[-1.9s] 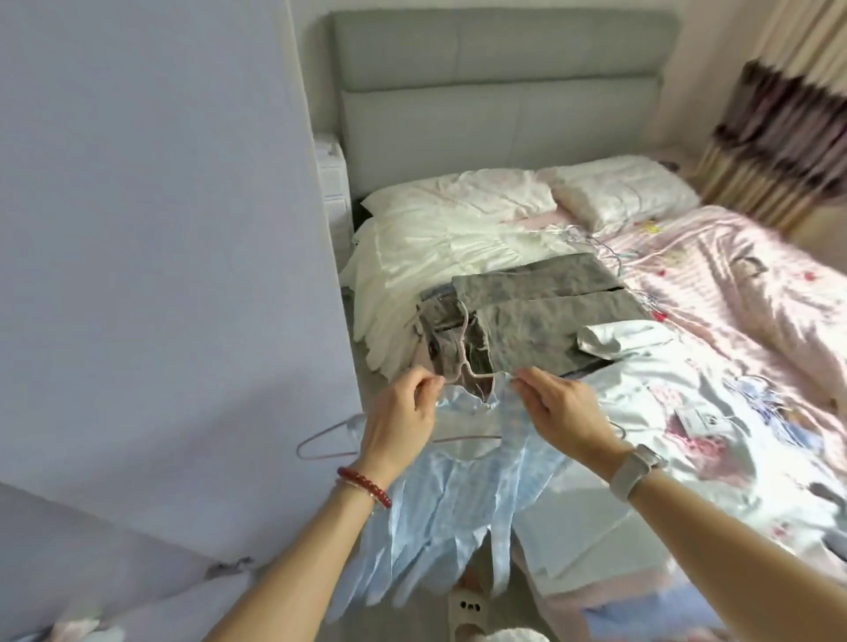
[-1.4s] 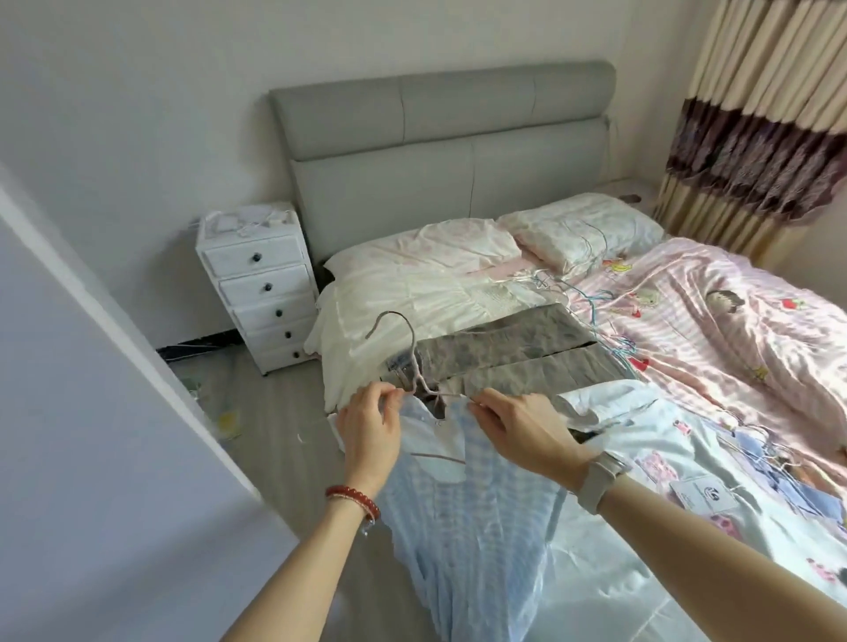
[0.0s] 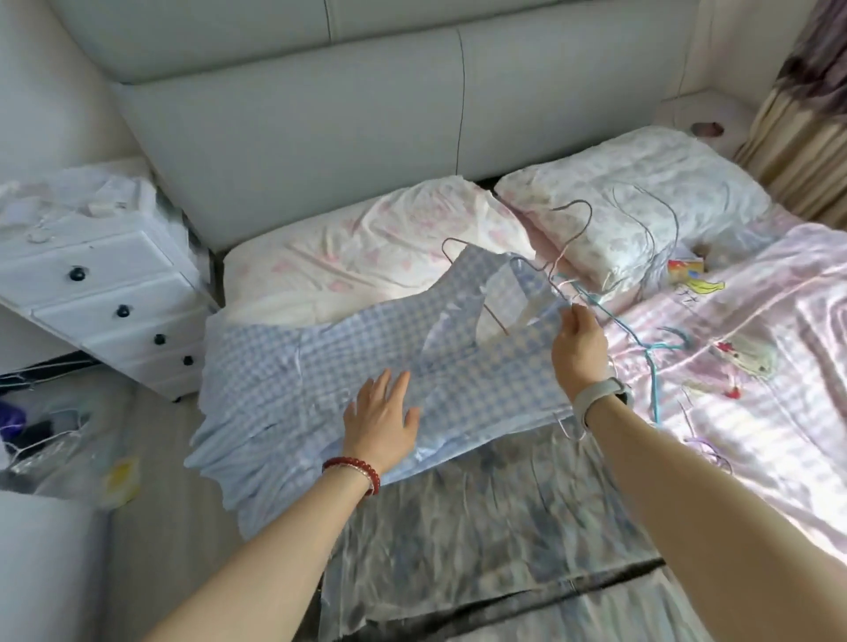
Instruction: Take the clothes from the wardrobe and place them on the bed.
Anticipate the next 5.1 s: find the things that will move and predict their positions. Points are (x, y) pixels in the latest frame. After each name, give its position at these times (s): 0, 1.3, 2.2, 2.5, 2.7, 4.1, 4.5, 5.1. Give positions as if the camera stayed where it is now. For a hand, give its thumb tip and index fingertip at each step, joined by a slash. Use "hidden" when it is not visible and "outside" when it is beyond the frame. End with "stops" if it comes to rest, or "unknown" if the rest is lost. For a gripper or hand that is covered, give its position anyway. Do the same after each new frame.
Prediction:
blue gingham dress on hanger: (377, 371) (380, 327) stops
left hand: (413, 401)/(402, 364) outside unknown
right hand: (573, 310)/(565, 320) outside unknown

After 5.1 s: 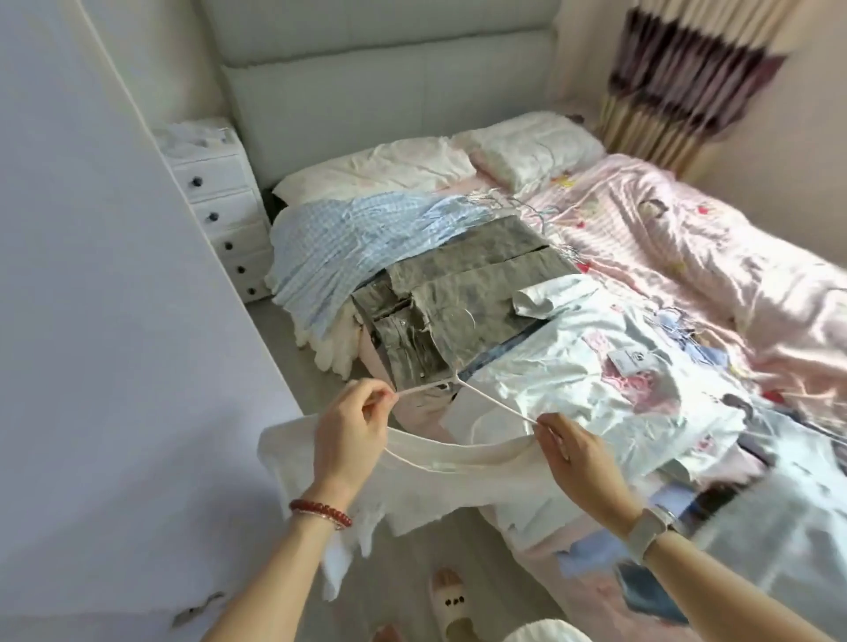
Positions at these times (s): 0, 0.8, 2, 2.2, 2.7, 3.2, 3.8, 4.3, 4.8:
white sequin T-shirt on hanger: (430, 490) (730, 350) (672, 396) stops
left hand: (390, 395)/(392, 396) (785, 171)/(771, 173) (628, 356)/(623, 337) (517, 355)/(503, 337) outside unknown
right hand: (538, 428)/(535, 425) outside (673, 360)/(670, 347) (586, 345)/(575, 329) outside unknown

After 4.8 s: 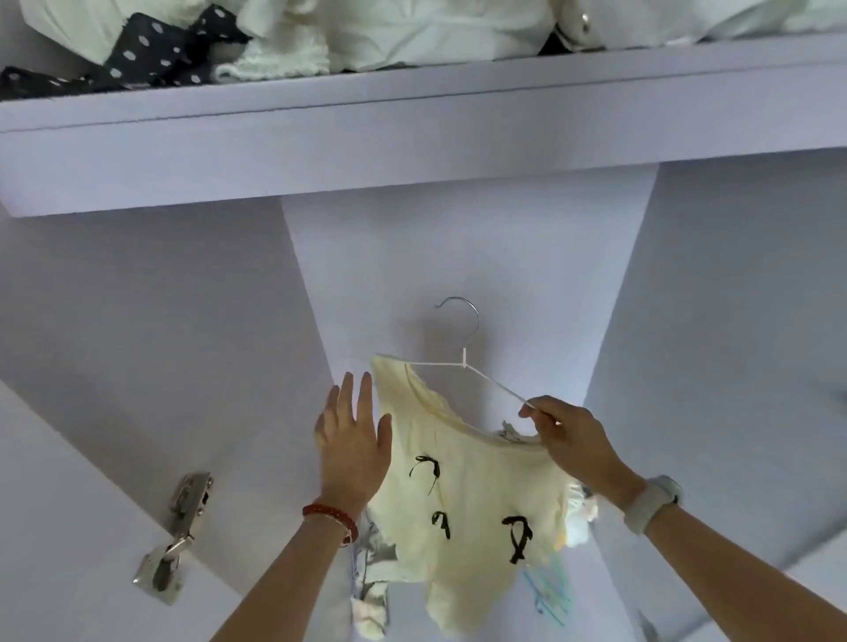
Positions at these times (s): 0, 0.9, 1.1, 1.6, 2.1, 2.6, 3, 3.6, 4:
cream dress with black bows on hanger: (466, 503) outside outside hidden hidden hidden hidden hidden hidden
left hand: (387, 411)/(365, 373) outside outside unknown
right hand: (535, 410)/(519, 416) outside unknown

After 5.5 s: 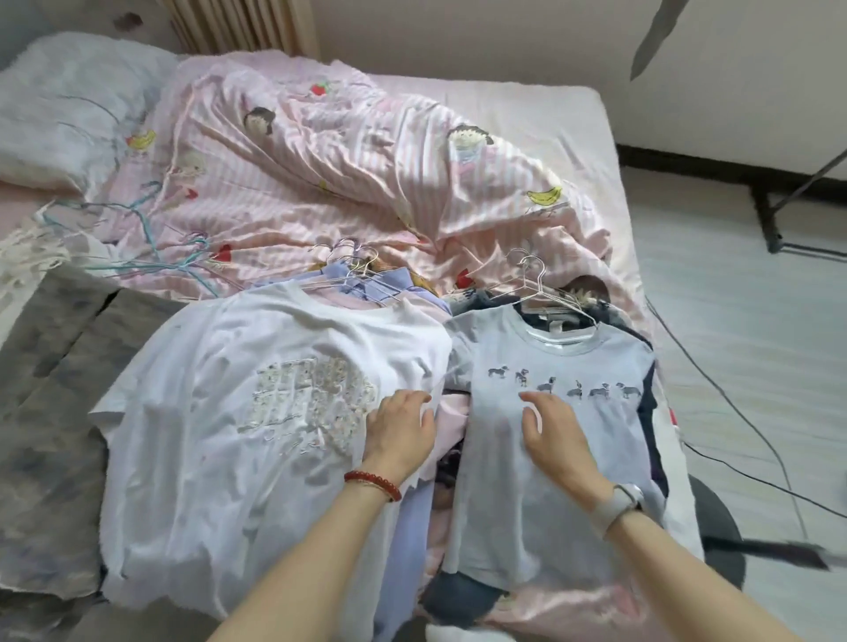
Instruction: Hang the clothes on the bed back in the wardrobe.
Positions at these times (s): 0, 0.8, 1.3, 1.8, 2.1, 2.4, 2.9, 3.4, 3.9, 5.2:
gray dog-print T-shirt on hanger: (549, 437) (549, 437) (580, 427) (554, 418) (358, 548) outside hidden hidden hidden hidden
left hand: (427, 406)/(427, 389) (541, 396)/(534, 375) (552, 302)/(542, 295) (453, 298)/(460, 313) outside unknown
right hand: (527, 412)/(521, 397) (615, 324)/(618, 312) (671, 292)/(667, 306) (583, 252)/(584, 257) (303, 414)/(320, 410) outside unknown

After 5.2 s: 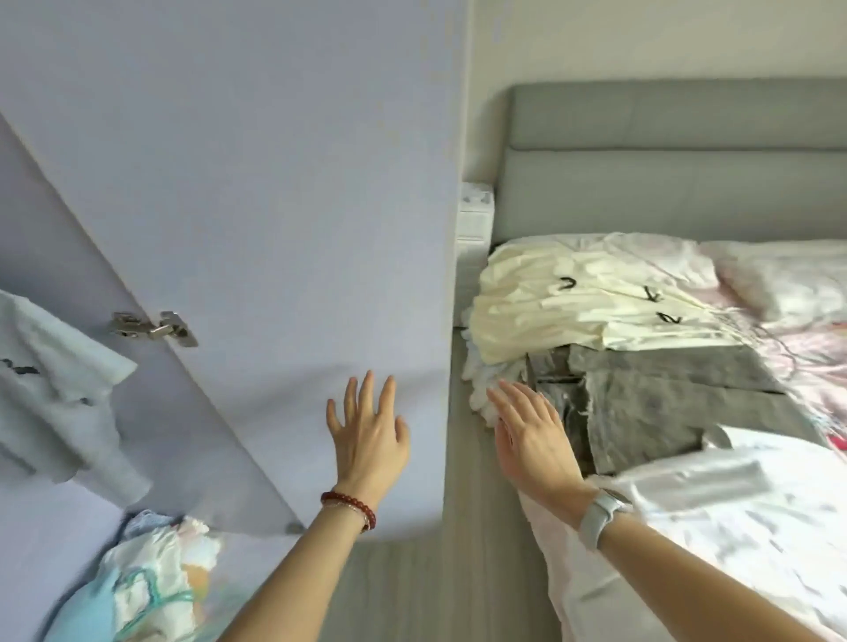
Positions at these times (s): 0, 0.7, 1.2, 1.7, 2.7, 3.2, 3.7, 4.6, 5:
black polo shirt on hanger: outside outside outside outside outside (534, 639) (298, 620) (5, 348) outside
left hand: (396, 411)/(387, 373) outside outside outside outside (425, 588)/(431, 586) (30, 622)/outside outside outside
right hand: (501, 424)/(491, 390) outside unknown

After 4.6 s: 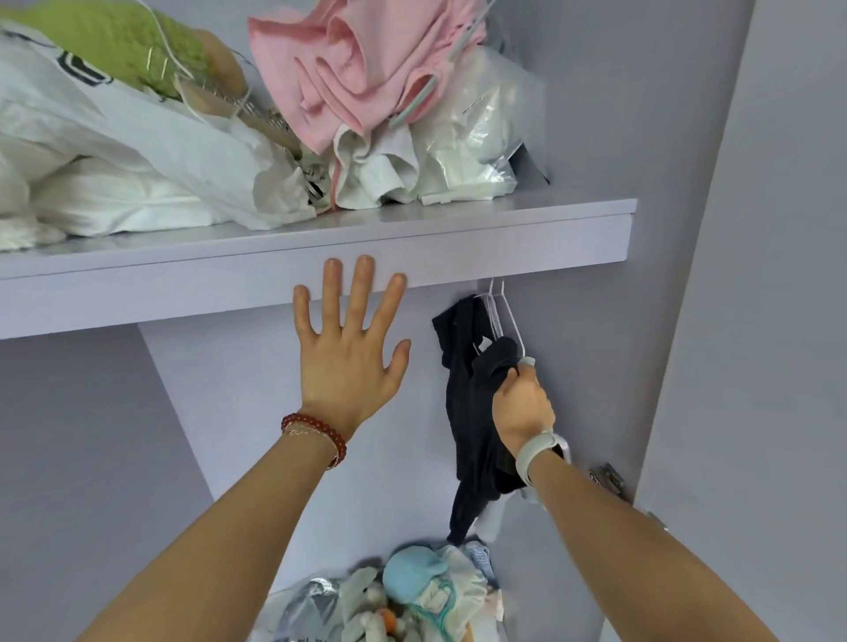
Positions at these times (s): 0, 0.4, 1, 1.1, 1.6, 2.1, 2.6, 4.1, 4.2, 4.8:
black polo shirt on hanger: (476, 410) (455, 425) (455, 425) (455, 425) hidden hidden hidden hidden hidden hidden
left hand: (402, 332)/(392, 267) (393, 328)/(388, 264) outside outside unknown
right hand: (517, 369)/(519, 371) (519, 395)/(529, 372) outside outside unknown

